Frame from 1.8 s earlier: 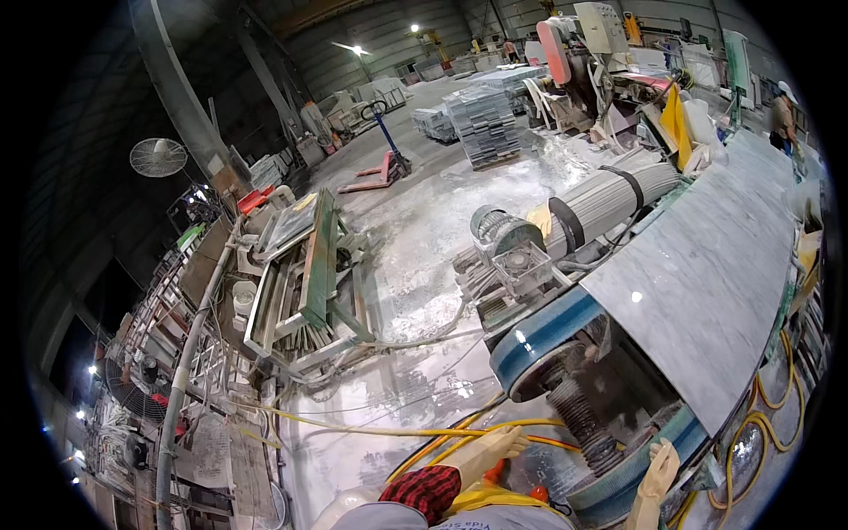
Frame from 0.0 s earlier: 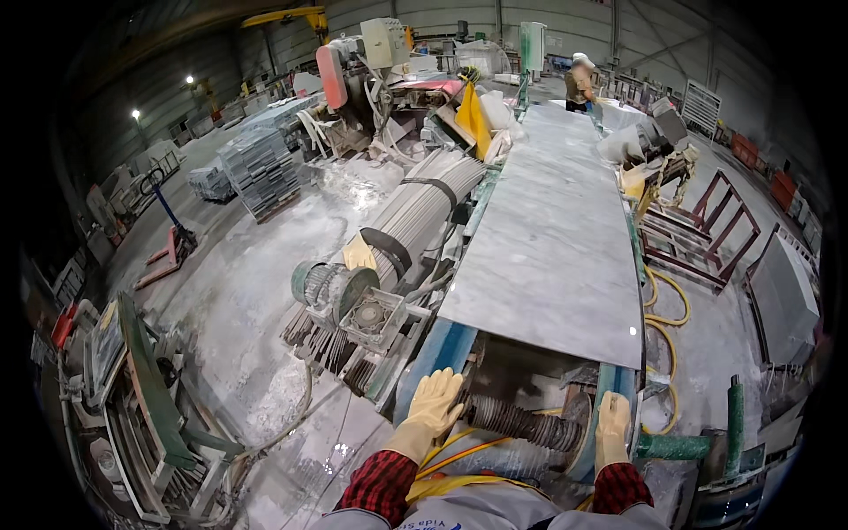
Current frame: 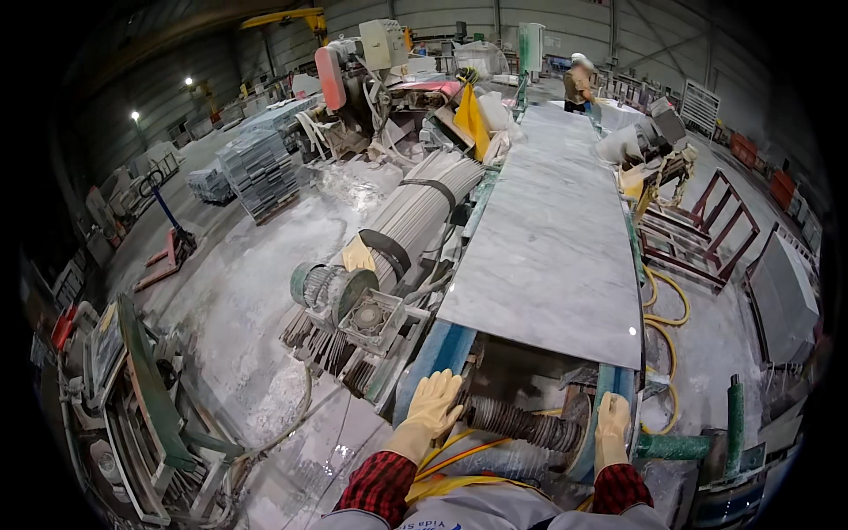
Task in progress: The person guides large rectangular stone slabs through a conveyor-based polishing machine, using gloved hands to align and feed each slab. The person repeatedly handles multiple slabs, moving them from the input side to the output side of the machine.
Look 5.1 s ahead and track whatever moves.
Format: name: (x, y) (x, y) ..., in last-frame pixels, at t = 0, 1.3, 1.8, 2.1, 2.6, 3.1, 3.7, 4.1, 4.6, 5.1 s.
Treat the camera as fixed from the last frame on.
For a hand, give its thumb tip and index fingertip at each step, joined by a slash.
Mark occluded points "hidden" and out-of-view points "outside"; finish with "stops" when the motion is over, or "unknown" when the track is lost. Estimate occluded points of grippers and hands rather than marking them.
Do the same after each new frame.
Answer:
left hand: (460, 406)/(458, 377) (451, 410)/(451, 381) (453, 413)/(452, 383) (453, 414)/(451, 385) (451, 416)/(450, 386) (451, 417)/(450, 391) (451, 423)/(451, 393) (449, 425)/(449, 396) stops
right hand: (606, 394)/(604, 405) (603, 389)/(614, 374) (605, 391)/(615, 376) (606, 392)/(616, 378) (606, 395)/(616, 380) (607, 397)/(615, 382) (608, 401)/(616, 386) (608, 404)/(616, 388) stops

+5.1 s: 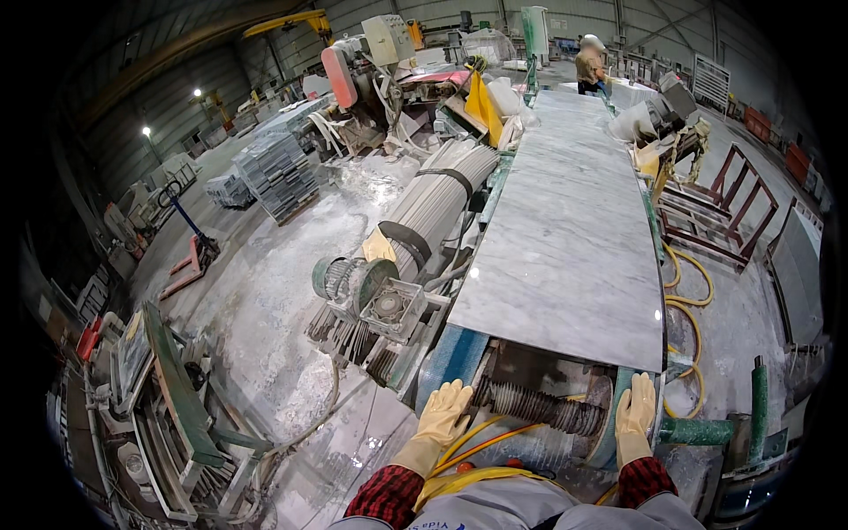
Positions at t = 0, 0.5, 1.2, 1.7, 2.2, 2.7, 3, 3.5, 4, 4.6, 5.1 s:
left hand: (468, 418)/(468, 389) (466, 421)/(467, 391) (464, 422)/(466, 395) (480, 372)/(471, 343) (481, 391)/(469, 356) (484, 399)/(467, 358) (482, 401)/(468, 361) (480, 403)/(465, 361) (478, 406)/(463, 364) (474, 409)/(462, 367) (472, 412)/(461, 370)

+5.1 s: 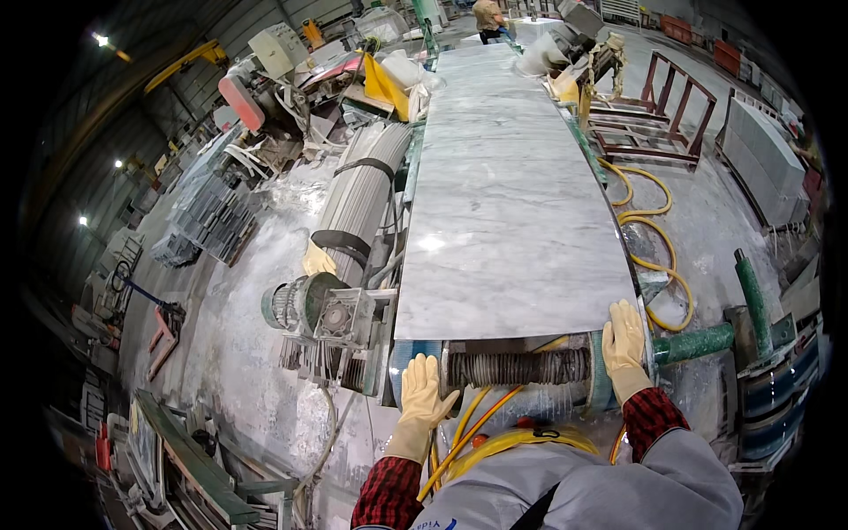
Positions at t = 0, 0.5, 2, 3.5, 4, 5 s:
rectangular white-grey marble slab: (513, 269) (513, 269) (513, 269) (513, 269) (513, 269) (530, 287)

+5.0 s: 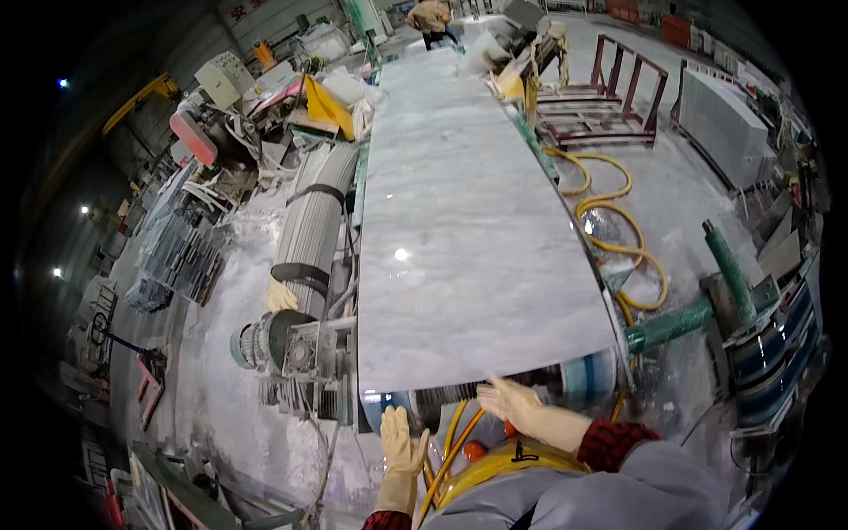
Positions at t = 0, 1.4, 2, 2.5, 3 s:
rectangular white-grey marble slab: (480, 305) (532, 372) (735, 318) (741, 399) (767, 381)
left hand: (427, 433)/(400, 408) (429, 357)/(410, 341) (665, 317)/(646, 324) (711, 373)/(696, 380) (722, 359)/(708, 364)
right hand: (494, 376)/(485, 385) (494, 447)/(487, 434) (737, 381)/(730, 377) (726, 437)/(731, 428) (748, 442)/(758, 418)

